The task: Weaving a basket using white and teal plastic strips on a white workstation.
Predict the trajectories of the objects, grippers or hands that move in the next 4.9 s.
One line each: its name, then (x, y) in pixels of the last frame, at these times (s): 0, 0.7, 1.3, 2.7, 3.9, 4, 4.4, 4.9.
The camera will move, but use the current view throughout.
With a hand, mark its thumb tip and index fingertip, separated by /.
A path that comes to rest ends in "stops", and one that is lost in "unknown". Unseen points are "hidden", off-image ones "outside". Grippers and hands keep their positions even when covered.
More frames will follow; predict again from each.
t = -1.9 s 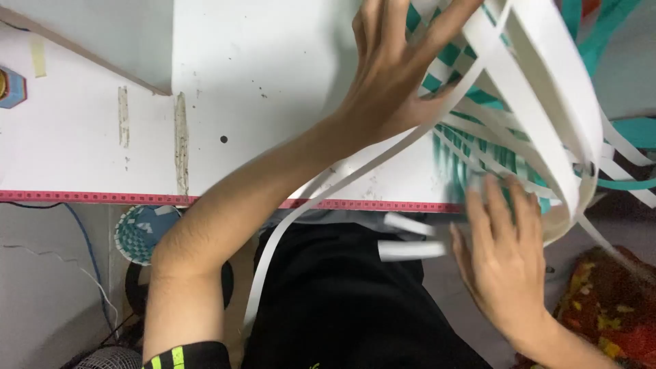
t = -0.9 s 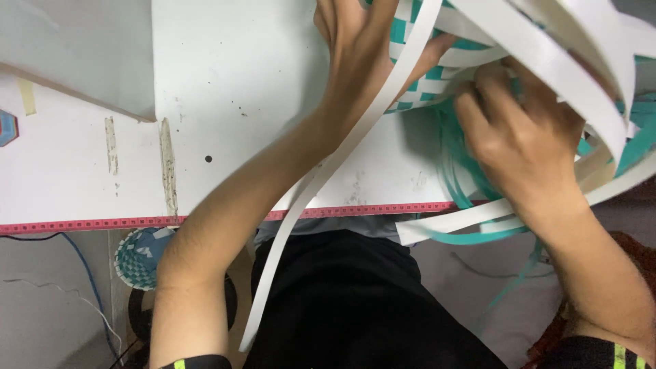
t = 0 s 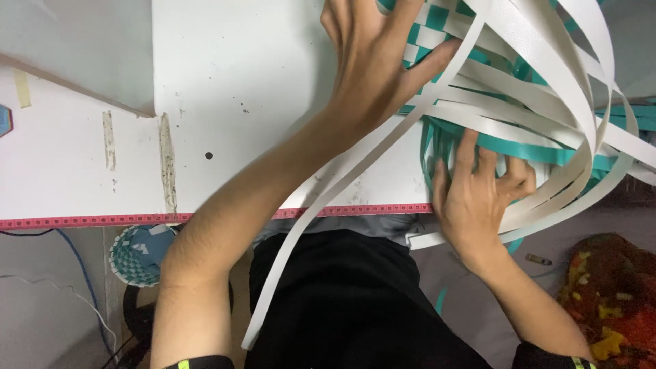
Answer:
white and teal partly woven basket: (477, 62) (482, 60) (477, 57) (469, 56) (459, 54) (460, 54) (459, 55) (455, 58)
left hand: (452, 36)/outside (455, 46)/outside (425, 113)/(456, 110) (416, 104)/(424, 103) (428, 122)/(460, 118) (419, 114)/(455, 113) (431, 128)/(445, 93) (434, 135)/(422, 116)
right hand: (444, 159)/(471, 130) (482, 134)/(503, 146) (488, 129)/(487, 124) (465, 146)/(443, 138) (454, 157)/(459, 130) (457, 153)/(460, 128) (462, 154)/(443, 158) (453, 157)/(427, 155)

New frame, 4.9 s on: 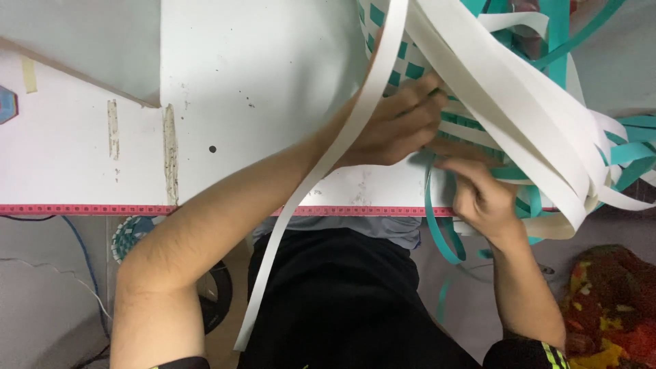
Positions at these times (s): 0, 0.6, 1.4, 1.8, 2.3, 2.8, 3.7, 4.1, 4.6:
white and teal partly woven basket: (472, 62) (468, 59) (463, 55) (463, 53) (461, 53) (461, 53) (461, 54) (458, 56) (456, 56)
left hand: (446, 141)/(434, 121) (417, 129)/(429, 111) (438, 124)/(427, 112) (438, 137)/(435, 117) (443, 128)/(449, 120) (418, 111)/(424, 109) (415, 110)/(425, 99) (413, 107)/(440, 99) (430, 136)/(441, 120)
right hand: (463, 163)/(437, 160) (482, 149)/(475, 130) (447, 142)/(435, 148) (438, 140)/(444, 130) (446, 157)/(504, 138) (444, 141)/(442, 137) (453, 137)/(480, 98) (453, 144)/(488, 112) (444, 136)/(467, 111)

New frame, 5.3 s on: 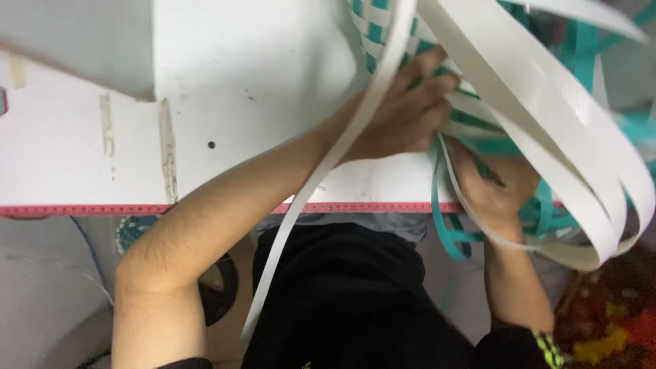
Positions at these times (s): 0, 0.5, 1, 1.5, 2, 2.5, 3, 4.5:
white and teal partly woven basket: (466, 62) (479, 78) (475, 80) (479, 72) (482, 68) (465, 66) (465, 68) (451, 71)
left hand: (441, 106)/(435, 109) (416, 121)/(412, 126) (418, 163)/(416, 178) (448, 129)/(480, 74) (493, 106)/(504, 94) (515, 130)/(525, 124) (513, 130)/(520, 130) (379, 97)/(388, 86)
right hand: (454, 136)/(455, 155) (464, 125)/(485, 100) (457, 122)/(466, 106) (448, 110)/(460, 126) (452, 112)/(462, 112) (441, 137)/(448, 135) (444, 152)/(451, 150) (458, 167)/(466, 162)

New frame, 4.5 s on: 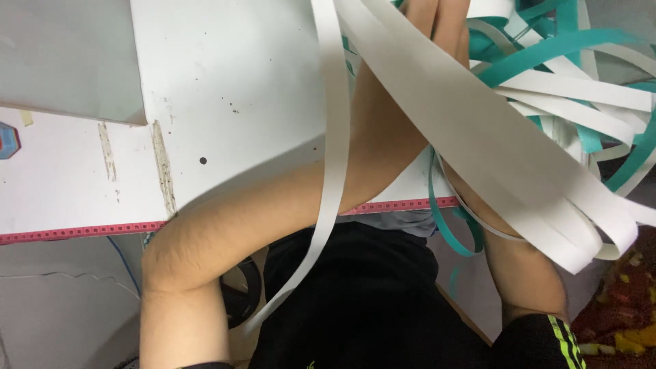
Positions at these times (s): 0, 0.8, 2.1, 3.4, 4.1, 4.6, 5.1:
white and teal partly woven basket: (446, 56) (454, 51) (463, 36) (461, 35) (461, 37) (464, 33) (462, 43)
left hand: (367, 96)/(374, 84) (435, 96)/(448, 81) (502, 83)/(500, 58) (468, 63)/(434, 81) (487, 64)/(428, 86) (490, 58)/(479, 58) (432, 78)/(436, 49)
right hand: (469, 155)/(476, 149) (471, 156)/(476, 150) (489, 139)/(486, 128) (477, 125)/(483, 95) (558, 126)/(526, 130) (503, 110)/(489, 116) (446, 114)/(446, 109)

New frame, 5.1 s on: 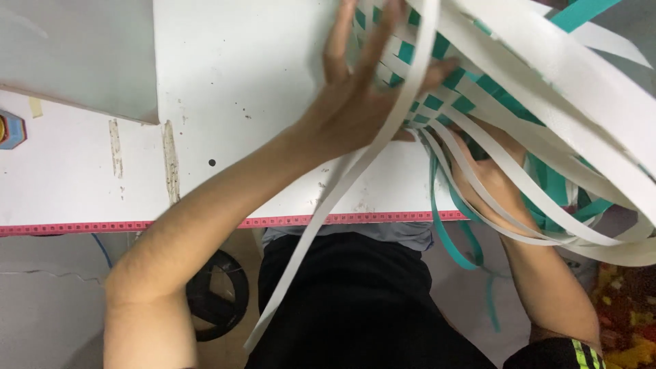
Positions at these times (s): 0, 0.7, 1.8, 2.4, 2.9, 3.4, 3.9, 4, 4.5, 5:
white and teal partly woven basket: (466, 62) (467, 64) (469, 52) (473, 53) (482, 51) (478, 50) (468, 56) (466, 54) (465, 58) (472, 55)
left hand: (437, 92)/(447, 65) (447, 96)/(472, 99) (457, 105)/(452, 56) (461, 108)/(453, 82) (453, 114)/(464, 118) (491, 61)/outside (460, 68)/(450, 74) (470, 68)/(466, 61) (483, 94)/(426, 71) (423, 115)/(518, 41)
right hand: (448, 127)/(448, 122) (440, 132)/(443, 104) (521, 104)/(521, 56) (478, 63)/(486, 34) (499, 58)/(515, 50) (505, 64)/(514, 63) (486, 75)/(511, 65) (481, 79)/(514, 70) (525, 71)/(531, 72) (578, 14)/(562, 43)

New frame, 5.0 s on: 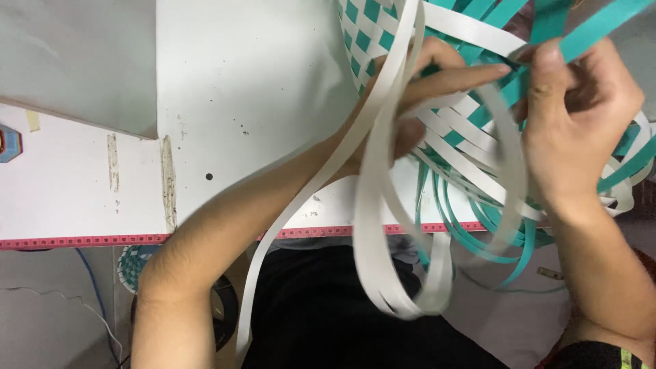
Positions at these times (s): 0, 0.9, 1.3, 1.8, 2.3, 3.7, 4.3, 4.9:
white and teal partly woven basket: (456, 82) (456, 84) (459, 82) (472, 77) (474, 78) (473, 91) (477, 87) (476, 74)
left hand: (415, 134)/(495, 72) (454, 146)/(419, 48) (449, 138)/(429, 62) (476, 148)/(463, 62) (465, 82)/(483, 48) (457, 101)/(460, 39) (451, 99)/(463, 36) (468, 86)/(473, 39)
right hand: (546, 50)/(535, 73) (494, 57)/(486, 54) (495, 58)/(494, 43) (502, 49)/(518, 36) (481, 49)/(511, 34) unknown

